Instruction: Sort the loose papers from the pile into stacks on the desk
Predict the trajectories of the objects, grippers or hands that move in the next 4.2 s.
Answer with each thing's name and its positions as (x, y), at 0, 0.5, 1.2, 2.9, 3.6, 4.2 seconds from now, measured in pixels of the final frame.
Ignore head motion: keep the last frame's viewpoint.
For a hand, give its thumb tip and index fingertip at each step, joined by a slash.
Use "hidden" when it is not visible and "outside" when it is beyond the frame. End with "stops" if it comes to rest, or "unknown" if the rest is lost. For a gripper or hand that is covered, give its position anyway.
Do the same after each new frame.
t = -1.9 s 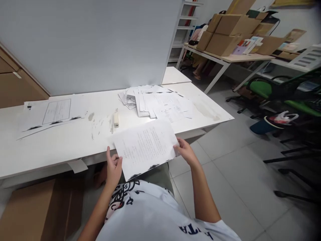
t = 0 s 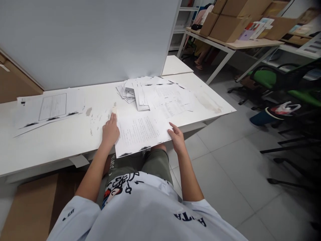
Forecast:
printed sheets with black edge marks: (142, 133) (144, 130) (174, 115) (68, 115) (55, 101) (55, 101)
text sheets with blank back: hidden hidden hidden hidden (163, 99) (173, 121)
left hand: (116, 125)/(115, 114) (120, 128)/(116, 115) (121, 126)/(111, 119) (125, 133)/(120, 122) (118, 124)/(112, 117) (122, 122)/(120, 114)
right hand: (167, 129)/(168, 123) (172, 135)/(169, 131) (187, 121)/(187, 132) (88, 116)/(87, 115) (152, 109)/(155, 106) (175, 133)/(170, 126)

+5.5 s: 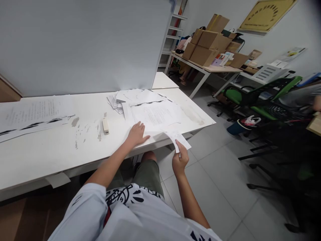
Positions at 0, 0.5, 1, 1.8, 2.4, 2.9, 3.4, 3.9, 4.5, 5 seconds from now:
text sheets with blank back: (173, 136) (180, 134) (206, 144) (93, 148) (104, 169) (116, 163) (120, 155) (140, 117) (141, 148) (137, 146)
bunch of loose printed papers: (153, 116) (152, 122) (159, 126) (157, 127) (162, 132) (158, 119) (155, 107) stops
left hand: (148, 136)/(144, 126) (146, 146)/(145, 137) (149, 141)/(152, 140) (59, 148)/(53, 141) (76, 151)/(75, 147) (88, 144)/(88, 141) (86, 145)/(86, 141) (127, 158)/(124, 157) (98, 178)/(107, 165) (90, 132)/(100, 129)
right hand: (179, 150)/(174, 141) (191, 147)/(188, 140) (222, 158)/(218, 156) (178, 141)/(177, 138) (181, 135)/(181, 133) unknown

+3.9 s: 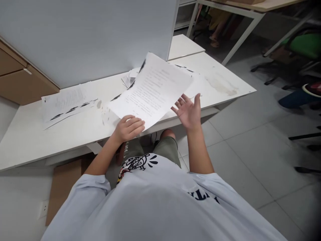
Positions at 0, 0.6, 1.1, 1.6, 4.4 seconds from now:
text sheets with blank back: (150, 92) (155, 123) (150, 122) (154, 118) (68, 100)
left hand: (140, 130)/(138, 129) (119, 145)/(125, 137) (108, 111)/(116, 109) (126, 94)/(126, 90) (114, 107)/(110, 101)
right hand: (197, 95)/(181, 97) (161, 131)/(160, 132) (157, 133)/(157, 135) (159, 129)/(158, 130) (100, 102)/(95, 101)

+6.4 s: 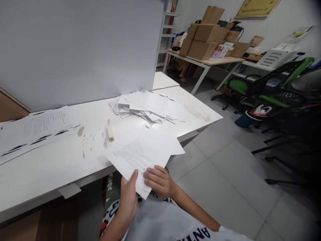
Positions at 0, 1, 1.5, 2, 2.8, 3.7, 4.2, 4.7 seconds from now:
printed document with bold heading: (136, 163) (140, 160) (140, 163) (137, 162) (132, 157) (134, 149) (136, 155) (137, 155)
blank white sheet: (161, 143) (176, 107) (177, 113) stops
left hand: (134, 164)/(130, 157) (125, 176)/(123, 171) (121, 174)/(122, 171) (114, 173)/(112, 170) (105, 160)/(106, 156) (107, 153)/(95, 145) (104, 154)/(99, 145) (109, 153)/(107, 147)
right hand: (149, 186)/(142, 187) (181, 119)/(183, 117) (178, 144)/(175, 146) (168, 158)/(166, 151) (162, 147)/(160, 141) (164, 146)/(163, 137) (165, 147)/(163, 140) (166, 146)/(164, 141)

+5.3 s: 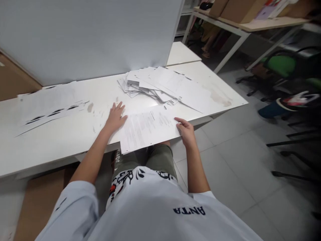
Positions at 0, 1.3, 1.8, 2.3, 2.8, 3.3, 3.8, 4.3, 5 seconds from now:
printed document with bold heading: (149, 128) outside (50, 99) (46, 100) stops
faintly printed smudged sheets: hidden hidden hidden hidden (167, 80) (124, 91) (143, 146) (135, 143) (132, 136)
right hand: (175, 124)/(172, 118) outside (78, 100)/(77, 99) (86, 83)/(86, 80) (157, 83)/(160, 84) (132, 110)/(129, 112) (136, 175)/(130, 171) (165, 141)/(163, 137) (159, 140)/(161, 127)

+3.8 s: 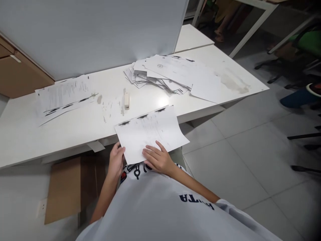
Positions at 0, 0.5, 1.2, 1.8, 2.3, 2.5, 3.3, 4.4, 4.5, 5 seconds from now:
faintly printed smudged sheets: (151, 134) (143, 132) (141, 125) (140, 125) (149, 122) (149, 121) (149, 121) (81, 104) (62, 101) (64, 99)
left hand: (128, 146)/(124, 141) (118, 139)/(116, 134) (114, 128)/(109, 118) (112, 128)/(109, 120) (119, 112)/(119, 104) (128, 110)/(127, 99) (121, 110)/(117, 100) (70, 115)/(67, 113) (59, 114)/(55, 110) (53, 115)/(41, 112)
right hand: (145, 160)/(140, 156) (174, 129)/(172, 126) (168, 128)/(170, 116) (167, 128)/(170, 116) (174, 125)/(177, 114) (175, 125)/(178, 115) (177, 127)/(179, 115) (173, 142)/(172, 140) (172, 141)/(171, 139) (173, 136)/(171, 136)

